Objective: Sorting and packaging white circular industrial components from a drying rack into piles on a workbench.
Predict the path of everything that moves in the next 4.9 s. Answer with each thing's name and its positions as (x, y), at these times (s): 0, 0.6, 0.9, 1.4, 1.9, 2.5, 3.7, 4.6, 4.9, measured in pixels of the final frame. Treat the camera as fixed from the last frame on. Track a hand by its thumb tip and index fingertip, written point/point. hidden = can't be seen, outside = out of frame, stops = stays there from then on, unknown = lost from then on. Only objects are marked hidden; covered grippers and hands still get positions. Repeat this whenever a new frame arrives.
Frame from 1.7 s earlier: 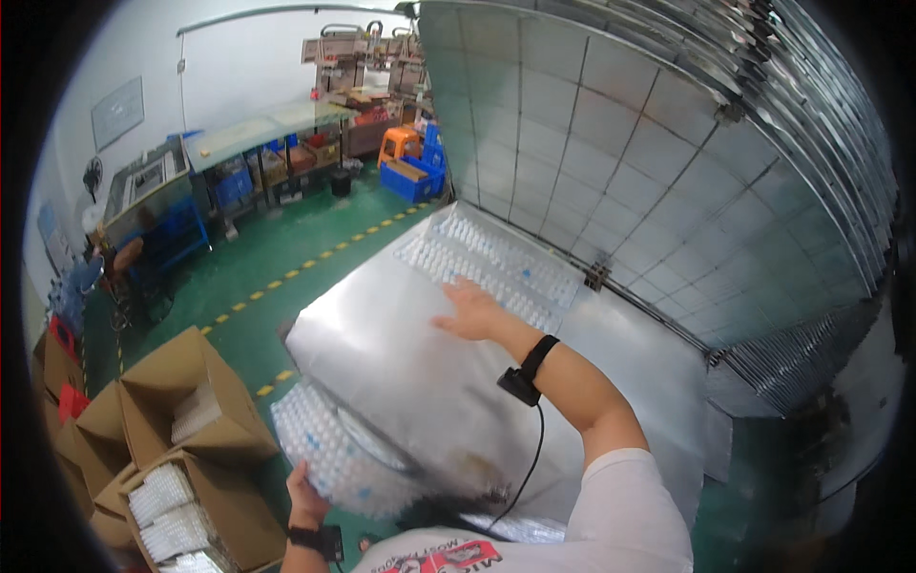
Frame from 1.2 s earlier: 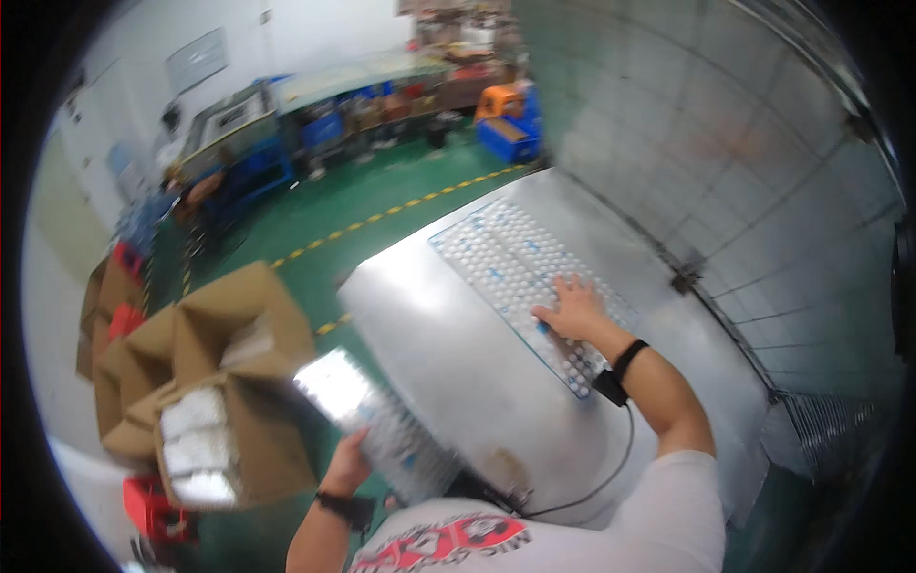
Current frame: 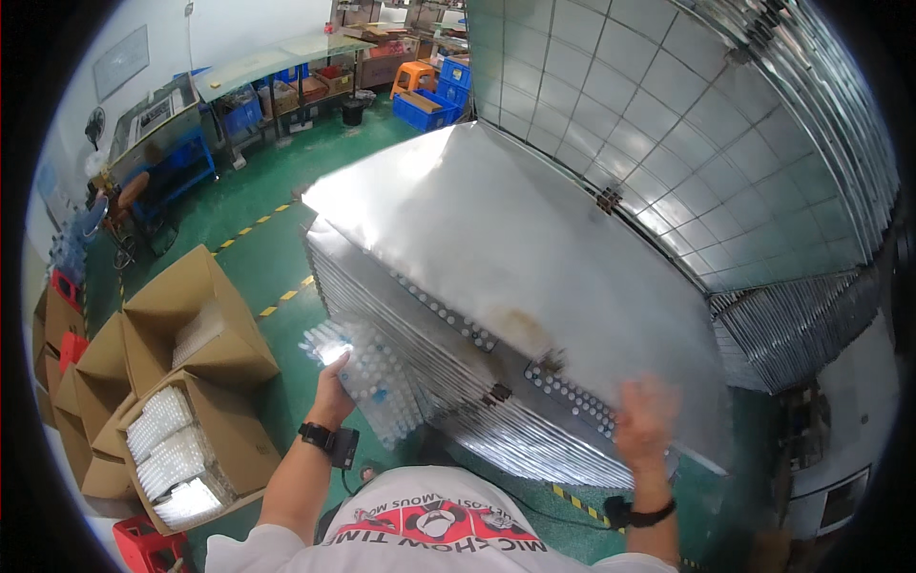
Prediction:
stack of clear sheets with white discs: (369, 380) (364, 366) (340, 356) (352, 365) (350, 385) (353, 368) (361, 364) (352, 364) (420, 415)
hinged metal rack tray: (537, 272) (653, 139) stops
clear sheet with white discs: hidden (417, 276) (371, 336) hidden hidden hidden hidden hidden hidden
clear sheet with white discs: hidden (447, 216) (408, 270) hidden hidden hidden hidden hidden hidden
clear sheet with white discs: hidden (488, 199) (488, 199) (488, 199) (450, 248) (388, 330) hidden hidden hidden
clear sheet with white discs: hidden (519, 176) (519, 176) (519, 176) (480, 207) (416, 262) (372, 367) hidden hidden
left hand: (346, 352)/(367, 348) (349, 349)/(365, 345) (347, 344)/(360, 342) (319, 356)/(346, 344) (291, 378)/(336, 360) (324, 349)/(357, 342) (307, 349)/(343, 332) (284, 363)/(336, 339) (351, 404)/(408, 382)
right hand: (620, 411)/(633, 381) (458, 267)/(470, 228) (412, 350)/(423, 295) (409, 320)/(412, 268) (525, 199)/(533, 183) (421, 333)/(434, 284) (413, 407)/(398, 355) (480, 327)/(482, 257) (469, 462)/(477, 401)

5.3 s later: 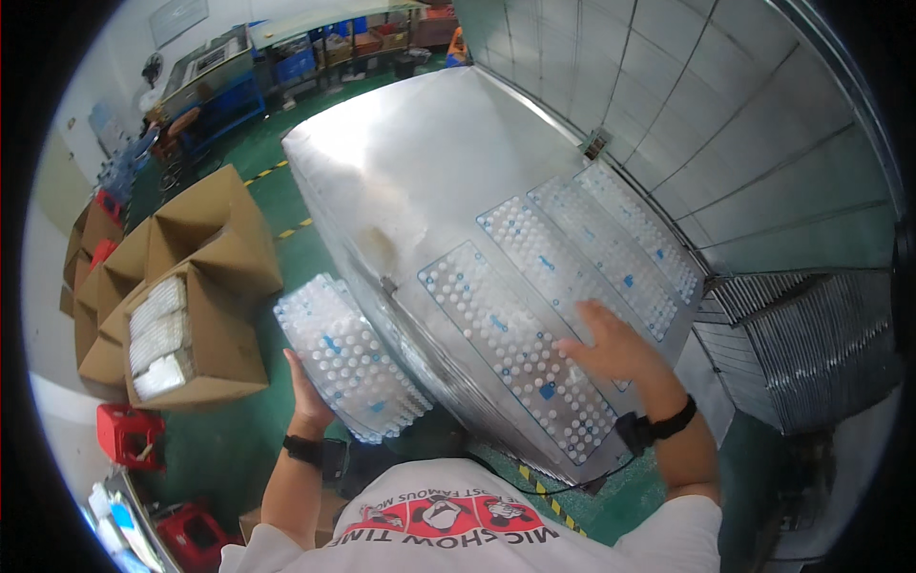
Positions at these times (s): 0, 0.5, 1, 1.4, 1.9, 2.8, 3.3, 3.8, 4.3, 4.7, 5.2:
stack of clear sheets with white discs: (348, 358) (439, 401) (440, 416) (409, 403) (384, 392) (389, 418) (430, 401) (423, 398) (422, 397) (415, 402) (438, 408)
hinged metal rack tray: (487, 229) (487, 229) (487, 229) (487, 229) (487, 229) (487, 229) (487, 229) (487, 229) (534, 220) (682, 111) (687, 108)
clear sheet with white discs: (515, 351) (514, 360) (443, 412) hidden hidden hidden hidden hidden hidden hidden hidden
clear sheet with white discs: (551, 279) (546, 290) (494, 356) (418, 393) hidden hidden hidden hidden hidden hidden hidden
clear sheet with white discs: (608, 258) (608, 258) (608, 258) (608, 258) (608, 258) (596, 243) (467, 365) hidden hidden hidden hidden
clear sheet with white discs: (641, 229) (641, 229) (641, 229) (641, 229) (641, 229) (637, 223) (525, 319) (437, 382) hidden hidden hidden
clear sheet with white discs: hidden hidden hidden hidden hidden hidden hidden hidden hidden (529, 343) (498, 371)
clear sheet with white discs: hidden hidden hidden hidden hidden hidden hidden hidden hidden (574, 295) (533, 318)
left hand: (279, 348)/(331, 329) (406, 389)/(440, 380) (396, 400)/(430, 393) (374, 398)/(412, 385) (350, 408)/(382, 382) (352, 428)/(376, 407) (409, 397)/(433, 382) (390, 383)/(430, 373) (359, 375)/(412, 368) (361, 389)/(405, 376) (408, 405)/(434, 390)
right hand: (558, 353)/(566, 306) (538, 373)/(560, 326) (503, 443)/(504, 404) (459, 428)/(471, 389) (409, 404)/(400, 382) (625, 254)/(642, 238) (504, 396)/(532, 342) (454, 453)/(460, 405) (589, 439)/(600, 408) (827, 247)/(853, 232) (526, 390)/(553, 341)

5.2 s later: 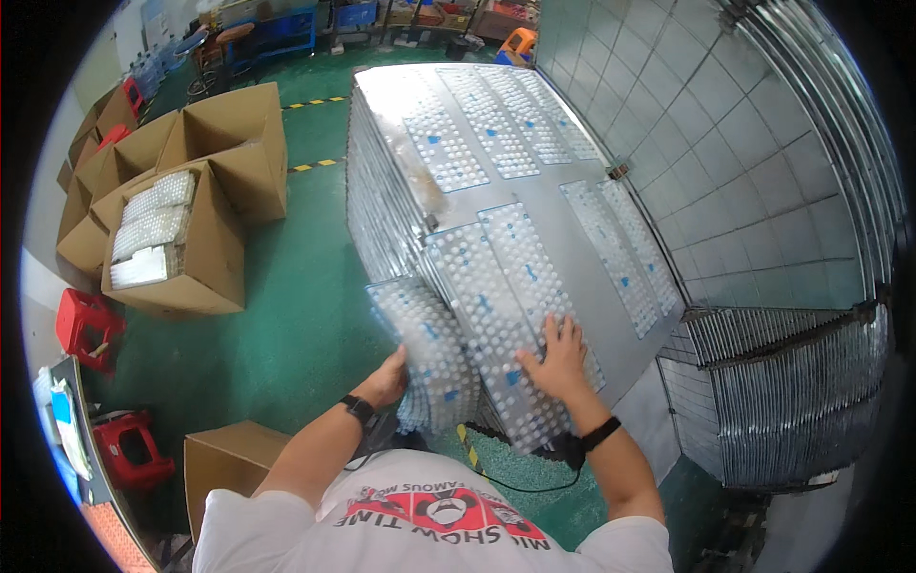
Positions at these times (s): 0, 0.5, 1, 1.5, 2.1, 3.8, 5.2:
stack of clear sheets with white discs: (426, 355) (421, 357) (422, 354) (419, 352) (416, 358) (353, 204) (341, 217)
clear sheet with white discs: (540, 289) (438, 336) hidden hidden hidden hidden hidden
clear sheet with white discs: (611, 255) (611, 255) (605, 255) (576, 278) (443, 331) hidden hidden
clear sheet with white discs: (641, 244) (641, 244) (647, 243) (616, 265) (522, 321) hidden hidden
clear sheet with white discs: (434, 136) (434, 136) (434, 136) (434, 136) (434, 136) (398, 156) hidden
clear sheet with white discs: (490, 126) (490, 126) (490, 126) (490, 126) (490, 126) (440, 121) hidden
clear sheet with white discs: (527, 117) (527, 117) (527, 117) (527, 117) (527, 117) (527, 117) (522, 141)
left hand: (402, 342)/(424, 339) (400, 343)/(430, 343) (386, 343)/(414, 344) (393, 350)/(412, 348) (401, 341)/(425, 345) (331, 183)/(349, 192) (301, 195)/(327, 206)
right hand: (517, 355)/(549, 317) (454, 417)/(469, 374) (621, 277)/(638, 267) (584, 314)/(609, 289) (513, 400)/(536, 360) (423, 177)/(451, 150) (539, 143)/(559, 136)

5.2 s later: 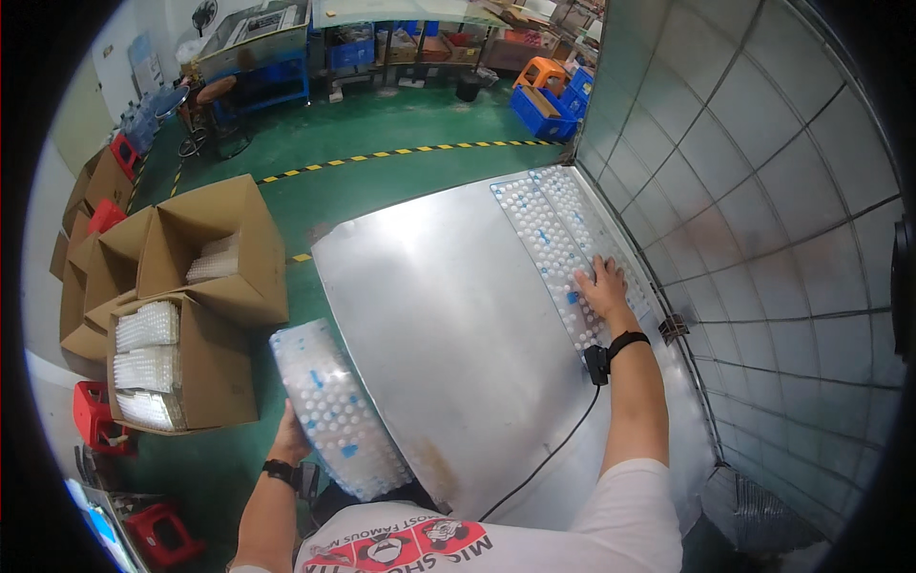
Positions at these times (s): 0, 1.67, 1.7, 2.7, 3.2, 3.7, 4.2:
stack of clear sheets with white discs: (336, 408) (363, 391) (363, 393) (365, 398) (352, 398) (342, 405) (341, 396)
hinged metal rack tray: (515, 372) (557, 366) (558, 367) (753, 257) stops
clear sheet with white discs: hidden hidden hidden (409, 360) (352, 391) hidden hidden
clear sheet with white discs: hidden hidden hidden (463, 318) (371, 369) hidden hidden
left hand: (284, 397)/(319, 386) (323, 362)/(357, 365) (323, 363)/(357, 366) (323, 374)/(356, 376) (312, 373)/(348, 373) (299, 379)/(338, 382) (305, 379)/(337, 377)
right hand: (574, 276)/(598, 255) (512, 546)/(536, 526) (514, 547)/(536, 527) (437, 381)/(480, 337) (373, 443)/(389, 400) (551, 287)/(578, 261) (576, 289)/(599, 269)

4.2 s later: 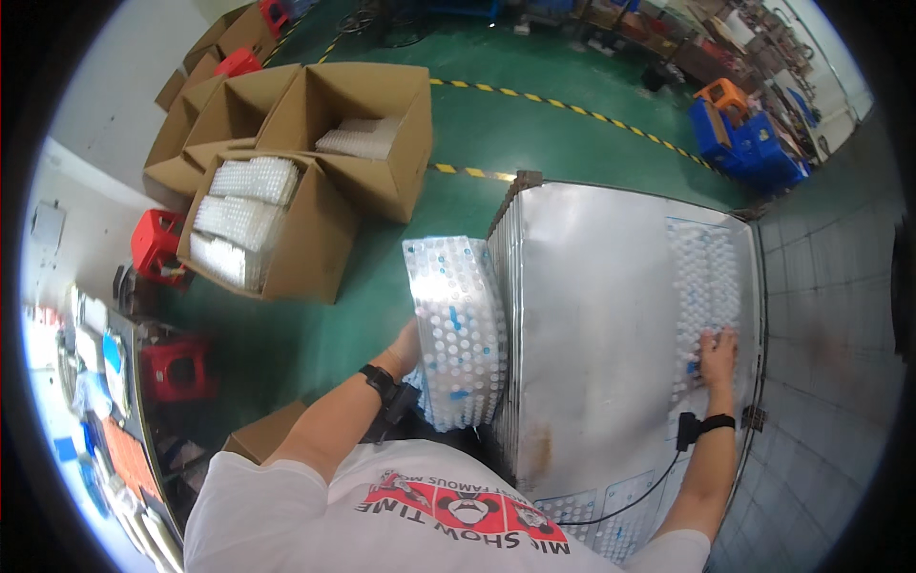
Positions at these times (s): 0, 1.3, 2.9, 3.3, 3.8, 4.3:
stack of clear sheets with white discs: (455, 332) (443, 393) hidden hidden (460, 480) (480, 477)
clear sheet with white discs: (668, 514) (668, 514) (668, 514) (665, 477) (492, 514) hidden
clear sheet with white discs: (707, 497) (707, 497) (707, 497) (706, 483) (561, 527) (491, 523)
left hand: (428, 302)/(457, 310) (402, 351)/(440, 360) unknown
right hand: (703, 333)/(727, 325) (508, 528)/(551, 499) outside/(568, 553) (672, 501)/(700, 486) (507, 551)/(557, 539) (463, 560)/(491, 544)

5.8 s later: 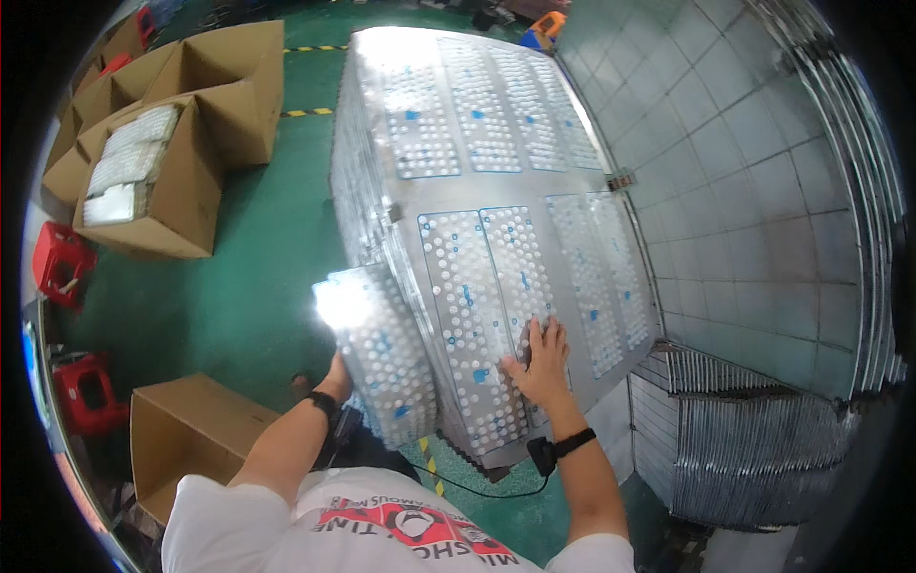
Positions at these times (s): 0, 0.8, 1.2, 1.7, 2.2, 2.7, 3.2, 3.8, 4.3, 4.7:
stack of clear sheets with white discs: (379, 355) hidden hidden hidden (380, 356) (304, 299) (272, 210) (326, 187) (320, 137) hidden
clear sheet with white discs: (587, 284) (587, 284) (587, 284) (541, 295) (382, 353) hidden hidden hidden hidden hidden
clear sheet with white discs: (623, 269) (623, 269) (623, 269) (587, 280) (453, 327) (283, 299) hidden hidden hidden hidden
clear sheet with white discs: (411, 112) (411, 112) (411, 112) (411, 112) (411, 112) (411, 112) (411, 112) (330, 121) hidden hidden
clear sheet with white discs: (479, 109) (479, 109) (479, 109) (479, 109) (479, 109) (479, 109) (471, 95) (393, 103) (318, 112) hidden
clear sheet with white discs: (530, 112) (530, 112) (530, 112) (530, 112) (530, 112) (530, 112) (530, 112) (530, 112) (530, 112) (530, 141)
right hand: (500, 361)/(532, 319) (348, 420)/(335, 367) (453, 321)/(462, 275) (547, 309)/(576, 285) (434, 390)/(470, 342) (348, 330)/(369, 268) (442, 137)/(480, 117) (360, 186)/(399, 148) (338, 181)/(352, 151) (545, 139)/(570, 133)

